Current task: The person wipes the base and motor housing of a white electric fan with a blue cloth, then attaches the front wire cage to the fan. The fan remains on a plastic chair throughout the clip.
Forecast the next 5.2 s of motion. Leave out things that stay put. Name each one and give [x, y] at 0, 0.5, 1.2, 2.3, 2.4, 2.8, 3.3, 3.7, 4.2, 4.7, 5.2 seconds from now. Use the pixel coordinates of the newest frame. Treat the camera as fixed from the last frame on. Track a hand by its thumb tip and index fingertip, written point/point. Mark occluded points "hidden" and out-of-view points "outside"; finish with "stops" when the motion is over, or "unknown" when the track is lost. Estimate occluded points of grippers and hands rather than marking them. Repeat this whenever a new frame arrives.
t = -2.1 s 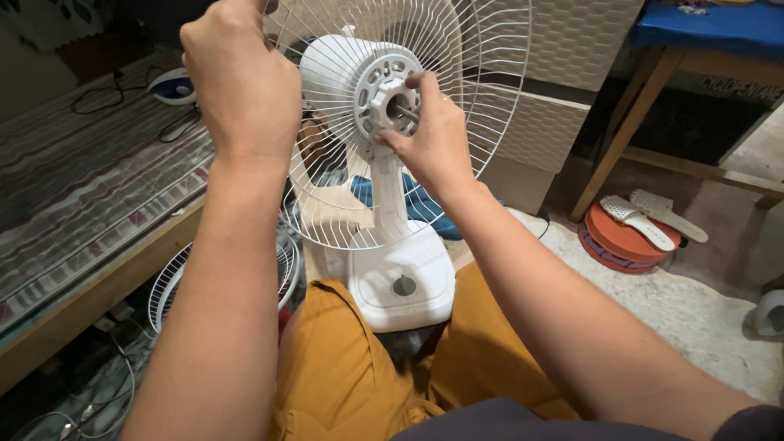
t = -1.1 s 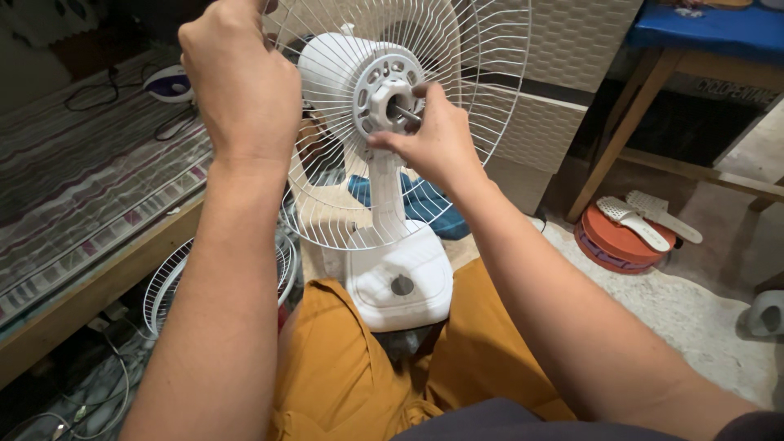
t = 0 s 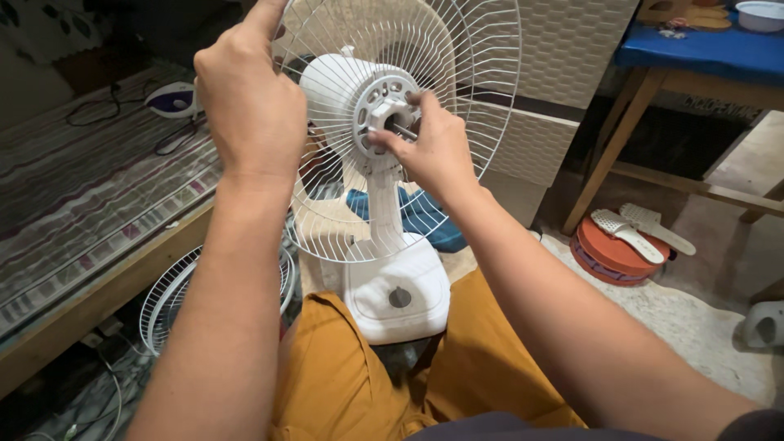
white wire rear fan cage: [391, 115] [390, 117] [389, 115] [377, 111] [376, 110] [393, 106] [400, 112] [399, 118] [399, 123] stops
left hand: [261, 66]/outside [261, 64]/outside [266, 66]/outside [263, 59]/outside [267, 56]/outside [234, 111]/[222, 81] [380, 196]/[378, 177] [385, 202]/[376, 167] [371, 208]/[374, 184] [332, 63]/[338, 71] [340, 71]/[330, 58]
right hand: [373, 140]/[410, 105] [375, 149]/[408, 95] [374, 142]/[415, 109] [373, 125]/[405, 122] [377, 119]/[403, 131] [382, 121]/[407, 135] [385, 118]/[410, 123] [384, 126]/[408, 136] [384, 133]/[402, 145] [379, 140]/[418, 128] [405, 111]/[401, 146]

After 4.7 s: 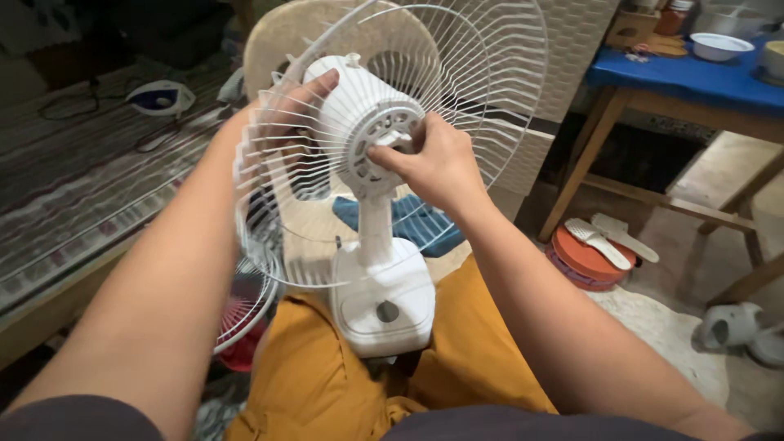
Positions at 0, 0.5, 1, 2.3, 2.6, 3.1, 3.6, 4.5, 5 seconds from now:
left hand: [328, 73]/[333, 80] [336, 81]/[325, 66] [331, 77]/[339, 84] [323, 58]/[321, 69] [286, 29]/[321, 6] [288, 48]/[298, 9] [295, 52]/[302, 8] [304, 54]/outside [269, 1]/[306, 18]
right hand: [374, 153]/[414, 142] [401, 125]/[395, 159] [377, 174]/[419, 137] [407, 115]/[410, 137] [427, 102]/[412, 136] [428, 156]/[415, 174] [409, 183]/[397, 194] [417, 128]/[416, 120] [373, 164]/[407, 114]

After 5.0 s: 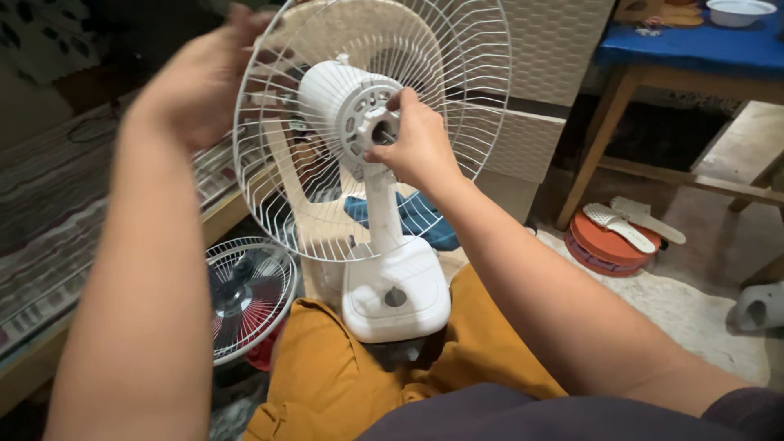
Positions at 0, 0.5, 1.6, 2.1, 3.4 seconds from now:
white plastic lock nut: [379, 130] [378, 128] [385, 103] [382, 120] [383, 127]
white wire rear fan cage: [372, 121] [372, 121] [371, 95] [374, 108] [375, 116]
white electric fan body: [381, 202] [382, 200] [382, 185] [375, 198] [376, 203]
left hand: [245, 13]/[286, 26] [337, 77]/[337, 64] [337, 66]/[337, 64] [335, 77]/[332, 61] [329, 89]/[322, 69]
right hand: [365, 157]/[393, 107] [405, 114]/[401, 113] [408, 91]/[394, 91] [368, 141]/[393, 108] [369, 127]/[391, 142]

